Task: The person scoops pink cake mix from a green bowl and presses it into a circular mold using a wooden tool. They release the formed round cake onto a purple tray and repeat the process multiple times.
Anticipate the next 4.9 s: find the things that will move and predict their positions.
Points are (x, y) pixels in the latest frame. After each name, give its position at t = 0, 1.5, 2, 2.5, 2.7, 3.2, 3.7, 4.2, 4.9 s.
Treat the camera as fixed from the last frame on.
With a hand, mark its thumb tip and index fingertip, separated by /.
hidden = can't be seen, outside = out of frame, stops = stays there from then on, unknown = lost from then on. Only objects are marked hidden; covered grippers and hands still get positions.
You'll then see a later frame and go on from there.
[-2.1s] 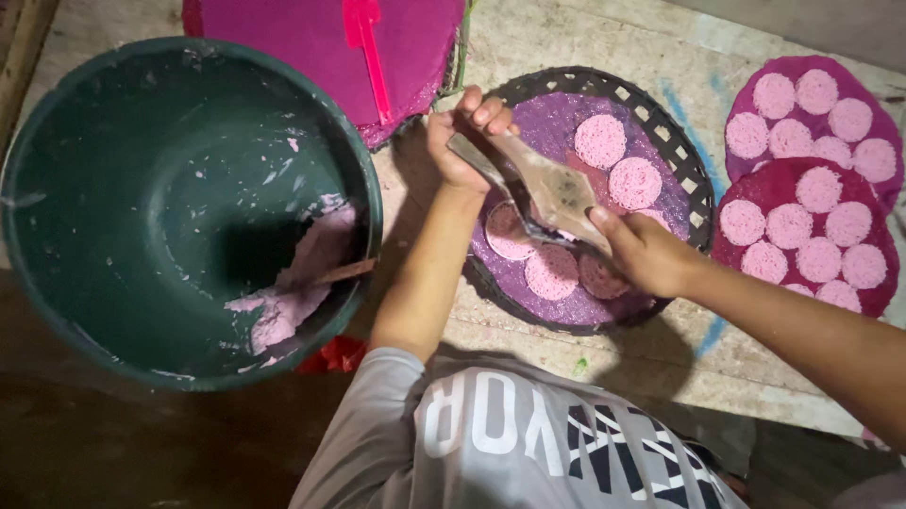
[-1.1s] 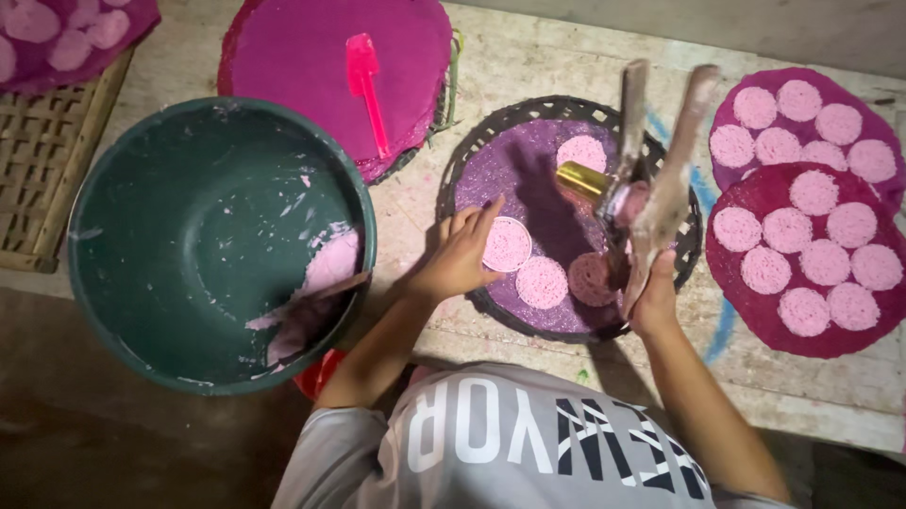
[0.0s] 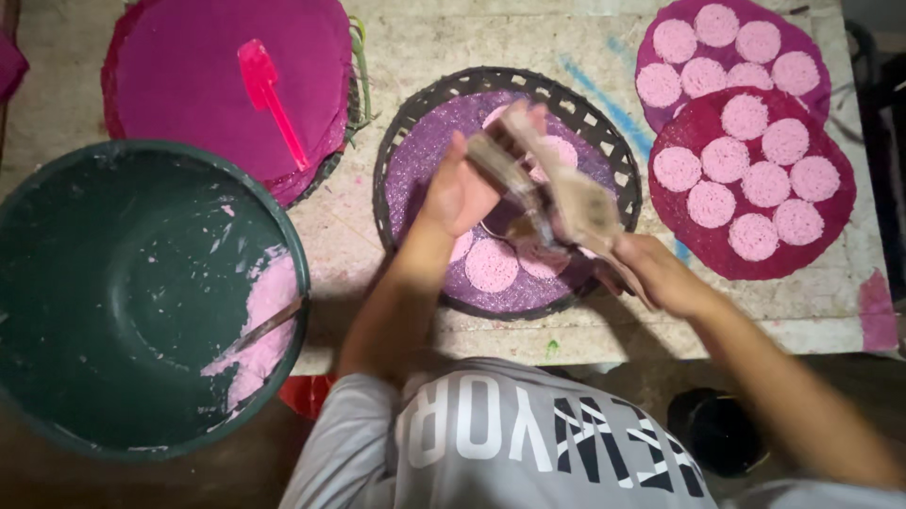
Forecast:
wooden press with brass nozzle: (569, 206) (522, 185) (523, 165) (542, 155) (576, 140) (678, 191) (717, 198) (570, 215) (307, 366)
white ring mold: (507, 215) (507, 215) (507, 215) (507, 215) (507, 215) (508, 205) (499, 179) (410, 161) (410, 161)
left hand: (451, 141)/(517, 110) (427, 129)/(443, 138) (424, 108)/(442, 119) (480, 173)/(477, 158) (476, 214)/(478, 184) (483, 228)/(491, 182) (506, 217)/(478, 135) (577, 323)/(586, 251) (318, 441)/(307, 374)
right hand: (619, 238)/(602, 276) (558, 182)/(576, 222) (562, 170)/(583, 207) (581, 170)/(589, 198) (615, 172)/(601, 200) (698, 237)/(637, 247) (730, 257)/(650, 255) (584, 249)/(574, 326) (378, 393)/(386, 335)

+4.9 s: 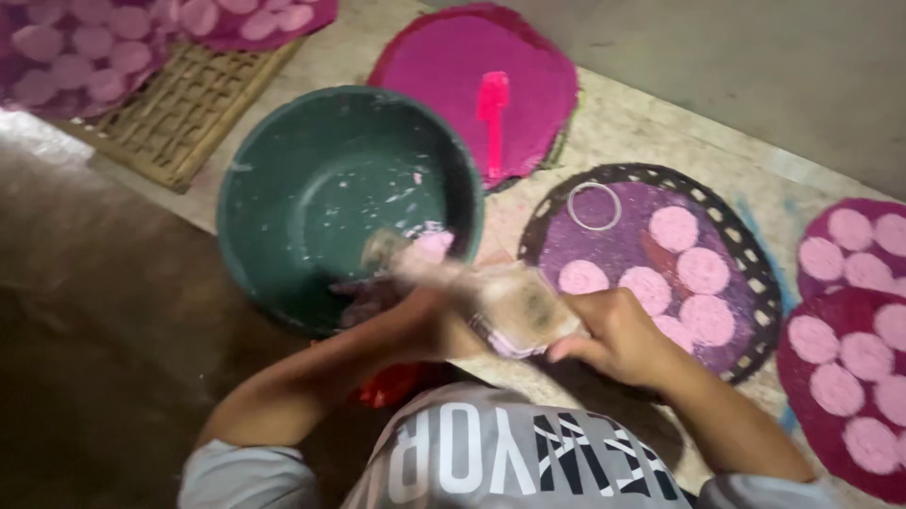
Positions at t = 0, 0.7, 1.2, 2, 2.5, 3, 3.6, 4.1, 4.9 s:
wooden press with brass nozzle: (512, 305) (396, 415) (402, 279) (374, 250) (342, 279) (339, 298) (285, 197) (309, 192) (309, 183)
left hand: (512, 360)/(523, 307) (372, 375)/(400, 353) (385, 314)/(401, 310) (359, 262)/(365, 238) (333, 281)/(314, 238) (314, 289)/(298, 247) (278, 225)/(314, 186) (311, 223)/(352, 190) (308, 219)/(349, 188)
right hand: (555, 357)/(565, 322) (465, 421)/(478, 402) (484, 210)/(467, 203) (561, 240)/(563, 229) (550, 213)/(549, 216) (537, 218)/(535, 207) (471, 249)/(448, 232) (395, 280)/(363, 270) (412, 299)/(369, 297)

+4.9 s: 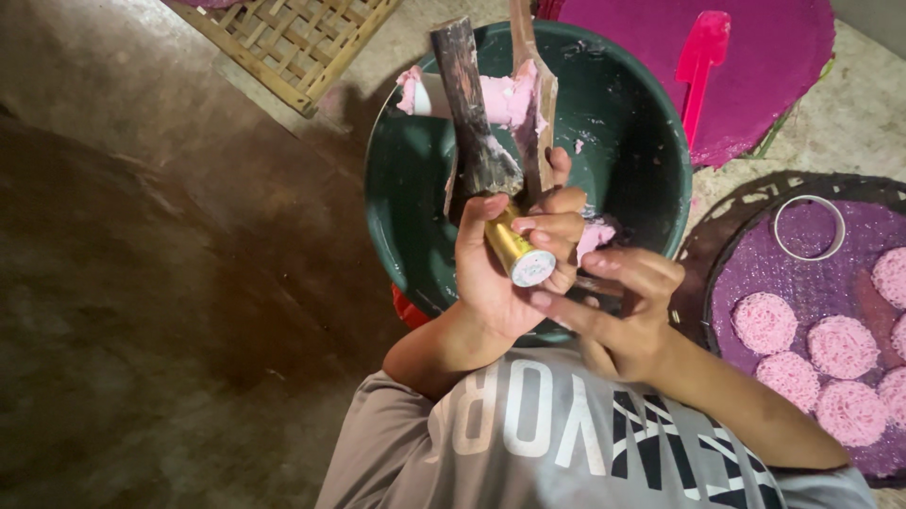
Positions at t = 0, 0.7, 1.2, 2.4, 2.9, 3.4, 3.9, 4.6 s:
wooden press with brass nozzle: (503, 156) (488, 159) (474, 164) (497, 271) (447, 244) (467, 242) (439, 207) (476, 213)
wooden-handled knife: (592, 287) hidden hidden hidden (566, 221) (542, 270) (579, 299) (549, 256)
left hand: (495, 202)/(552, 168) (482, 203)/(537, 166) (472, 214)/(529, 173) (483, 260)/(466, 213) (434, 254)/(416, 212) (468, 238)/(431, 215) (458, 233)/(417, 184) (490, 226)/(473, 192)
right hand: (580, 303)/(541, 301) (596, 283)/(578, 284) (569, 281)/(575, 252) (559, 271)/(538, 244) (627, 242)/(601, 220) (588, 297)/(557, 270) (661, 324)/(626, 297) (628, 297)/(600, 259)

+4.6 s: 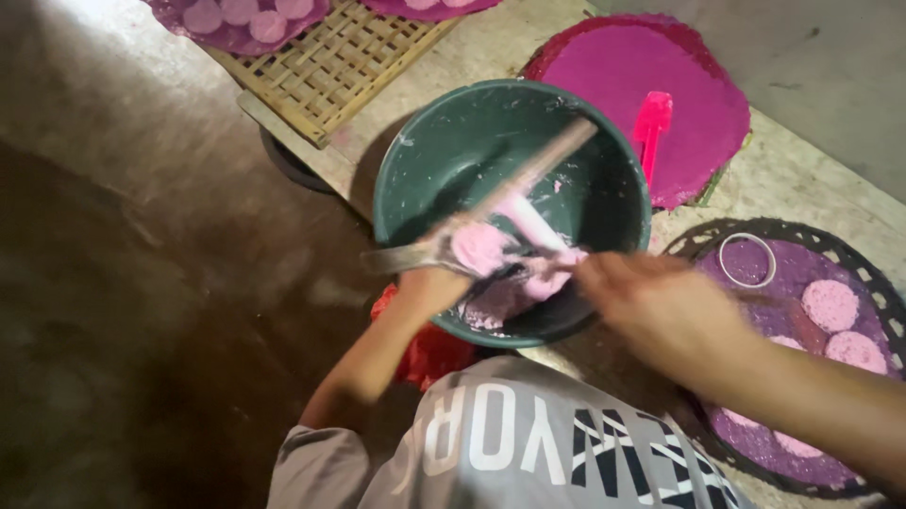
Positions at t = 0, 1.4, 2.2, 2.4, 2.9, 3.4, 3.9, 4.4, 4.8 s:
wooden press with brass nozzle: (478, 238) (429, 179) (436, 144) (463, 157) (702, 367) (850, 440) outside outside outside
white ring mold: (747, 262) (747, 262) (747, 262) (747, 262) (747, 262) (747, 262) (763, 272) (769, 309) (788, 321)
wooden-handled knife: (552, 263) (481, 179) (524, 262) (535, 283) (550, 295) (566, 308) stops
left hand: (491, 249)/(477, 220) (447, 191)/(420, 159) (452, 170)/(428, 131) (471, 202)/(477, 188) (632, 370)/(659, 354) (813, 481)/(839, 465) (752, 274)/(729, 244) (752, 292)/(749, 284) (823, 302)/(807, 285)
right hand: (620, 303)/(595, 269) (559, 240)/(531, 190) (568, 294)/(546, 258) (565, 294)/(559, 259) (871, 411)/(899, 352) outside outside outside outside

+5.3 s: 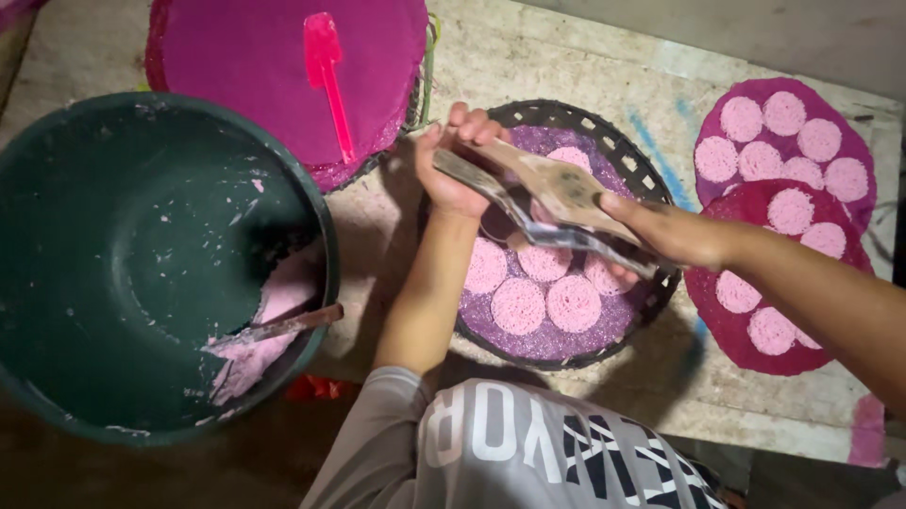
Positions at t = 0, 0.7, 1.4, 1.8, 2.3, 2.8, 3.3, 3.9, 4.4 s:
wooden press with brass nozzle: (555, 201) (537, 179) (537, 177) (537, 167) (552, 159) (640, 196) (700, 241) (688, 250) (695, 255)
white ring mold: (507, 222) (507, 222) (507, 222) (507, 222) (507, 222) (507, 222) (515, 213) (523, 220) (542, 219)
left hand: (432, 127)/(453, 123) (433, 118)/(443, 121) (439, 113)/(451, 116) (434, 97)/(450, 103) (473, 153)/(498, 155) (477, 200)/(489, 186) (489, 196)/(502, 190) (485, 219)/(506, 191) (513, 242)/(498, 159)
right hand: (610, 197)/(603, 261) (570, 191)/(592, 226) (572, 188)/(594, 237) (570, 182)/(586, 216) (594, 183)/(590, 216) (674, 238)/(612, 240) (723, 291)/(663, 263) (710, 303)/(650, 277) (717, 309)/(655, 279)

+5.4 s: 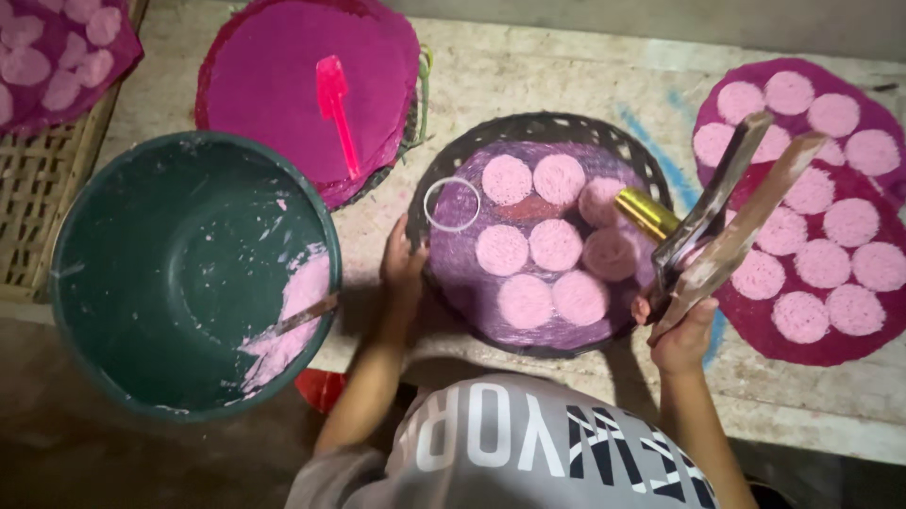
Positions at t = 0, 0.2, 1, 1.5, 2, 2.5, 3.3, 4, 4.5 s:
wooden press with brass nozzle: (701, 254) (683, 249) (645, 250) (485, 214) (481, 205) (490, 188) (391, 482) (211, 407) (213, 340)
white ring mold: (452, 204) (452, 204) (459, 244) stops
left hand: (425, 249)/(407, 216) (436, 287)/(397, 241) (470, 270)/(432, 193) (381, 162)/(401, 181) (390, 162)/(402, 182) (414, 184)/(459, 187) (383, 499)/(390, 473) (134, 450)/(170, 411) (218, 392)/(221, 363)
right hand: (721, 307)/(659, 287) (706, 298)/(650, 277) (671, 298)/(620, 291) (521, 207)/(552, 251) (510, 205)/(539, 226) (531, 199)/(549, 229) (438, 506)/(422, 405) (339, 329)/(328, 311) (244, 334)/(196, 330)

